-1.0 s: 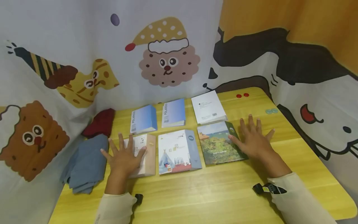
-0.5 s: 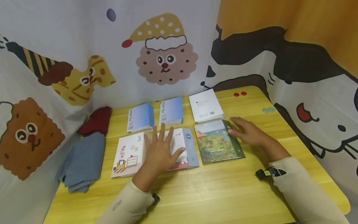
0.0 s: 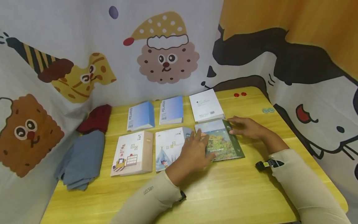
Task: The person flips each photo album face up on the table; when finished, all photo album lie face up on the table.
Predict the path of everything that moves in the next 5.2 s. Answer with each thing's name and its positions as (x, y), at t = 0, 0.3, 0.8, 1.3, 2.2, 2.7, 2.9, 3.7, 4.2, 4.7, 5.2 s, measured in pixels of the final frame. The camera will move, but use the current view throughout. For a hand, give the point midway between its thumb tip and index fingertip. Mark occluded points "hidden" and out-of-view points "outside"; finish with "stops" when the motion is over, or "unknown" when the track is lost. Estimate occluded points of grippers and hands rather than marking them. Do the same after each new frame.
green landscape photo album: (219, 141) (220, 141) (220, 141) (228, 138) (228, 138) (224, 143) (223, 143) stops
left hand: (214, 144) (223, 149) (223, 151) (233, 148) (230, 144) (216, 140) (215, 143) (191, 149) (183, 156) stops
right hand: (230, 125) (231, 127) (231, 127) (239, 121) (230, 123) (225, 133) (222, 133) (220, 130) (192, 136) (187, 137) (187, 137)

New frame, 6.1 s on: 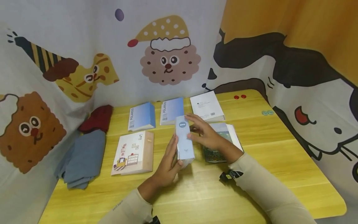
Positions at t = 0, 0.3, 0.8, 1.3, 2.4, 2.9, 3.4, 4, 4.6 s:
white and blue photo album with tent picture: (184, 141) (182, 141) (180, 142) (179, 148) stops
white and peach photo album with room picture: (133, 152) (133, 152) (133, 152) (133, 152) (136, 152) (136, 152) (136, 152) (140, 148) (141, 146)
left hand: (181, 149) (179, 149) (174, 148) (170, 149) (145, 158) (146, 159) (146, 158) (143, 154) (135, 147)
right hand: (186, 126) (185, 129) (185, 145) (186, 146) (153, 145) (147, 143) (146, 142) (147, 137) (150, 129)

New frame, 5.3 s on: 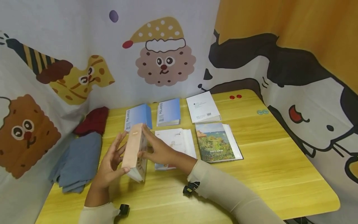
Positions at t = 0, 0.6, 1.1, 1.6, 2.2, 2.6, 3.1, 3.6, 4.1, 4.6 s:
white and peach photo album with room picture: (135, 152) (132, 161) (133, 160) (133, 159) (123, 165) stops
left hand: (126, 151) (122, 151) (128, 157) (135, 148) (143, 122) (144, 119) (144, 120) (142, 116) (134, 113) (129, 118)
right hand: (140, 139) (139, 151) (154, 147) (173, 134) (174, 121) (160, 117) (152, 123) (149, 124) (143, 125) (157, 122)

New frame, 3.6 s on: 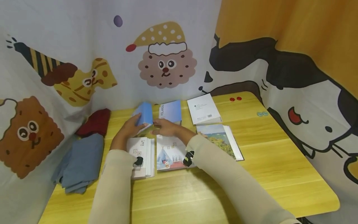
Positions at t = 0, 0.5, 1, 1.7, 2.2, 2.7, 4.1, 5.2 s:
blue gradient Polaroid photo album: (170, 113) (170, 113) (170, 113) (170, 114) (171, 114) (176, 109) (169, 116) (169, 116)
left hand: (144, 118) (136, 115) (131, 119) (152, 116) (169, 120) (173, 118) (168, 114) (203, 119)
right hand: (151, 125) (145, 126) (159, 123) (174, 113) (175, 117) (178, 109) (190, 106) (213, 113)

